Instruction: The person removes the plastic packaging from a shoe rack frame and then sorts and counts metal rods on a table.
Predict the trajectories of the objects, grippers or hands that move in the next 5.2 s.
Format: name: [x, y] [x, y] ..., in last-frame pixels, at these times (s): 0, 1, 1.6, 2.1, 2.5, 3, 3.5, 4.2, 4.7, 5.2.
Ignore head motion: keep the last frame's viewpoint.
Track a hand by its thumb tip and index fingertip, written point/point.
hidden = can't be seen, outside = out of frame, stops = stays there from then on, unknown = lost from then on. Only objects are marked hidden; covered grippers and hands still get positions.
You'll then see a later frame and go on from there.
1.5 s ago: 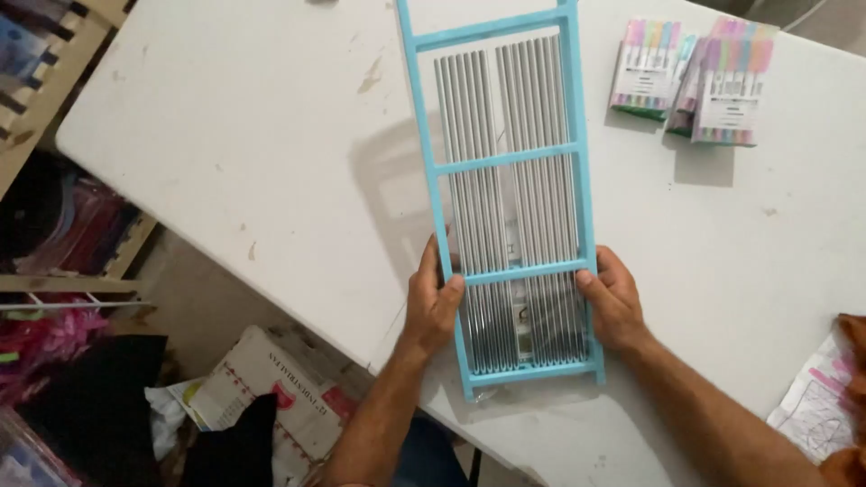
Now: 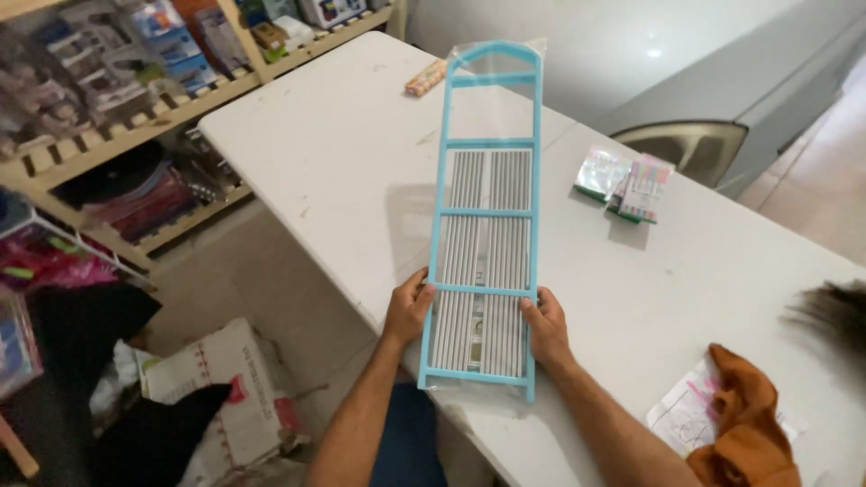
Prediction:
light blue shoe rack frame with metal rods: [486, 216] [491, 166] [500, 167] [416, 170] [424, 163] [435, 164] [427, 163] [416, 174] [421, 177] [390, 171]
clear plastic packaging sleeve: [486, 210] [491, 166] [500, 167] [416, 170] [423, 164] [434, 164] [427, 163] [418, 173] [423, 177] [398, 181]
left hand: [432, 286]/[434, 268] [453, 254]/[447, 228] [488, 262]/[472, 234] [456, 253]/[447, 219] [442, 248]/[424, 209] [451, 249]/[437, 212] [445, 251]/[429, 214] [453, 259]/[430, 224] [450, 263]/[431, 237] [423, 251]/[399, 219]
right hand: [521, 299]/[515, 296] [558, 296]/[538, 281] [548, 341]/[551, 294] [483, 357]/[485, 323] [504, 317]/[498, 306] [460, 315]/[462, 318] [492, 318]/[491, 324] [474, 302]/[486, 320] [492, 308]/[486, 316] [515, 315]/[508, 325]

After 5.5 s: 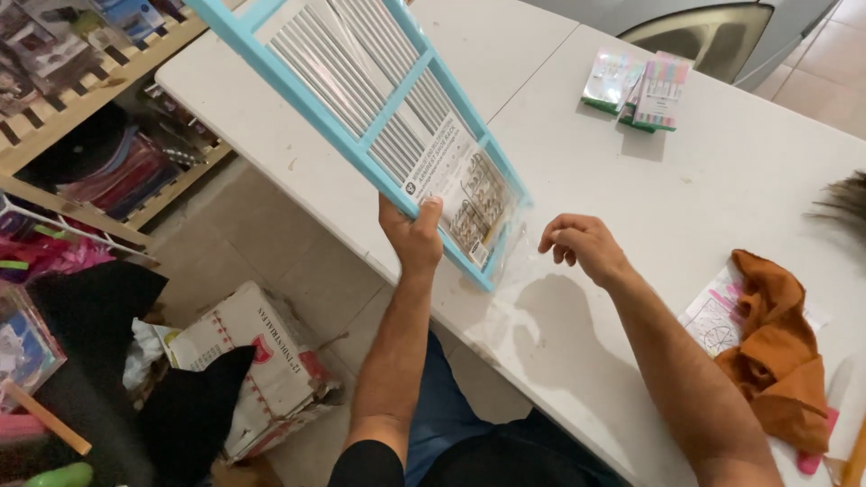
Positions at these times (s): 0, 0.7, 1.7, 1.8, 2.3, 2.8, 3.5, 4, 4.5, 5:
light blue shoe rack frame with metal rods: [394, 103] [406, 109] [292, 110] [290, 106] [328, 99] [292, 120] [329, 109] [332, 94] [335, 94] [316, 103]
clear plastic packaging sleeve: [403, 116] [414, 120] [342, 140] [340, 137] [371, 133] [339, 141] [373, 134] [374, 123] [377, 123] [362, 122]
left hand: [432, 196]/[406, 162] [439, 212]/[413, 181] [354, 191]/[308, 169] [349, 188]/[305, 168] [378, 179]/[340, 152] [343, 186]/[319, 169] [372, 181]/[341, 164] [390, 182]/[350, 156] [389, 182]/[361, 155] [381, 177]/[345, 146]
right hand: [555, 235]/[543, 242] [515, 207]/[516, 221] [564, 250]/[568, 260] [575, 260]/[578, 268] [570, 221]/[593, 185] [687, 205]/[702, 179] [658, 190]/[675, 180] [587, 212]/[582, 217] [558, 252]/[548, 216] [710, 214]/[594, 197]

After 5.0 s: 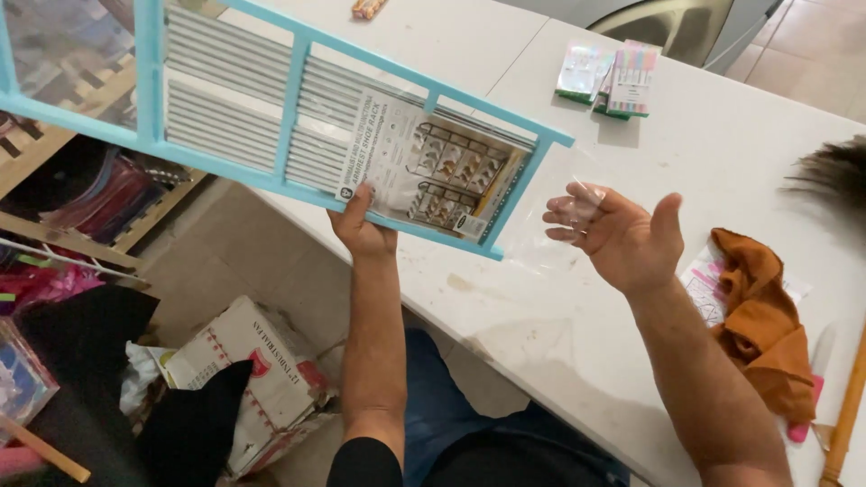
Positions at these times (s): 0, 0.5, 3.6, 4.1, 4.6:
light blue shoe rack frame with metal rods: [292, 111] [304, 102] [690, 39] outside outside
clear plastic packaging sleeve: [338, 127] [350, 128] [692, 24] outside outside
left hand: [362, 181]/[325, 152] [345, 176]/[322, 149] outside [569, 36]/[561, 37] [566, 6]/[543, 31]
right hand: [685, 198]/[573, 188] [600, 216]/[581, 225] unknown

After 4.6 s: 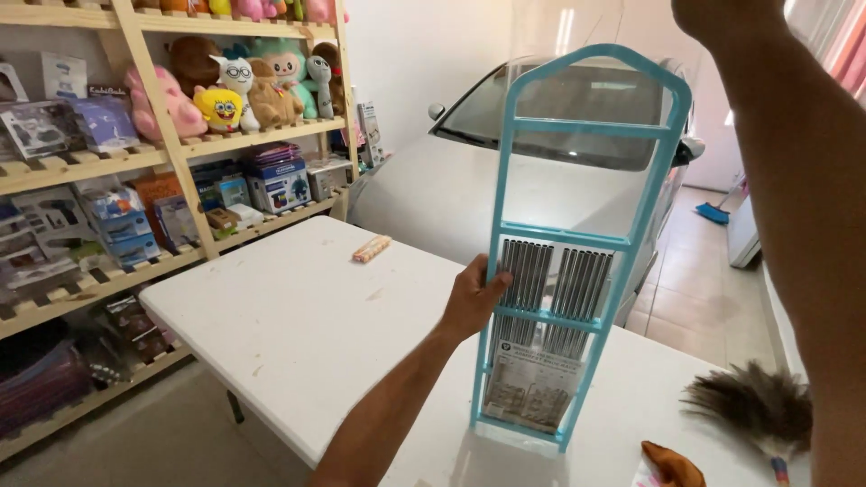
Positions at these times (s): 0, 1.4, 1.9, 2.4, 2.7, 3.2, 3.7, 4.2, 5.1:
light blue shoe rack frame with metal rods: [563, 250] [513, 204] [518, 250] [509, 246] [449, 348] [395, 346] [369, 308] [391, 359] outside
clear plastic packaging sleeve: [571, 203] [545, 166] [586, 222] [582, 217] [509, 324] [433, 376] [393, 341] [420, 392] outside
left hand: [515, 268]/[502, 280] [469, 204]/[463, 214] [469, 260]/[473, 259] [472, 260]/[472, 267] [458, 314]/[467, 322] [439, 360]/[444, 340] [356, 364]/[360, 376] [417, 441]/[410, 440] [352, 386]/[355, 389]
right hand: outside [563, 202]/[544, 228] [693, 196]/[661, 201] [667, 160]/[648, 169] [611, 293]/[608, 298] [505, 440]/[491, 468] [409, 386]/[407, 409] [481, 440]/[493, 454] outside

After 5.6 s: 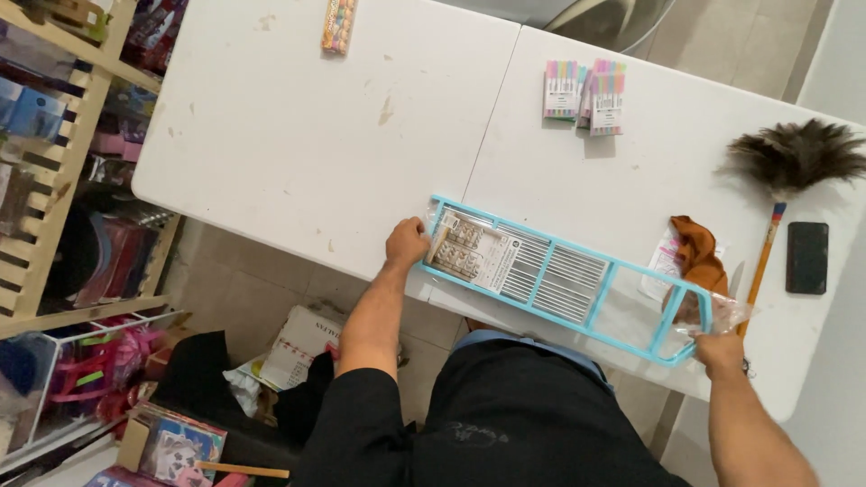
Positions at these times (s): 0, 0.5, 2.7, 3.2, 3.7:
light blue shoe rack frame with metal rods: [562, 280] [564, 278] hidden hidden [655, 290]
clear plastic packaging sleeve: [589, 287] [591, 285] [732, 295] [725, 297] [692, 304]
left hand: [423, 239]/[421, 235] [433, 229]/[425, 227] [480, 212]/[481, 205] [515, 232]/[512, 217] [473, 222]/[467, 219]

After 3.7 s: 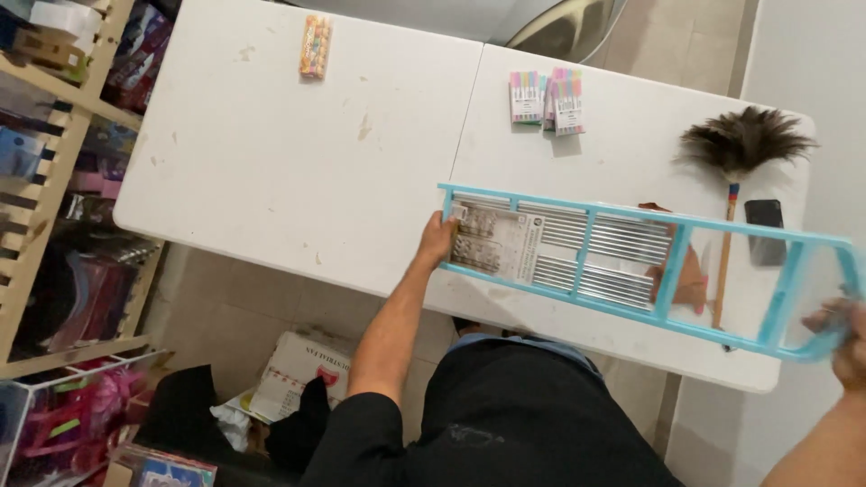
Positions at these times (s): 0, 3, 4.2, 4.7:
light blue shoe rack frame with metal rods: [629, 264] [500, 240] stops
clear plastic packaging sleeve: [663, 271] hidden [641, 206] [461, 146]
left hand: [453, 214]/[448, 214] [410, 212]/[391, 196] [445, 131]/[442, 109] [299, 186]/[285, 182]

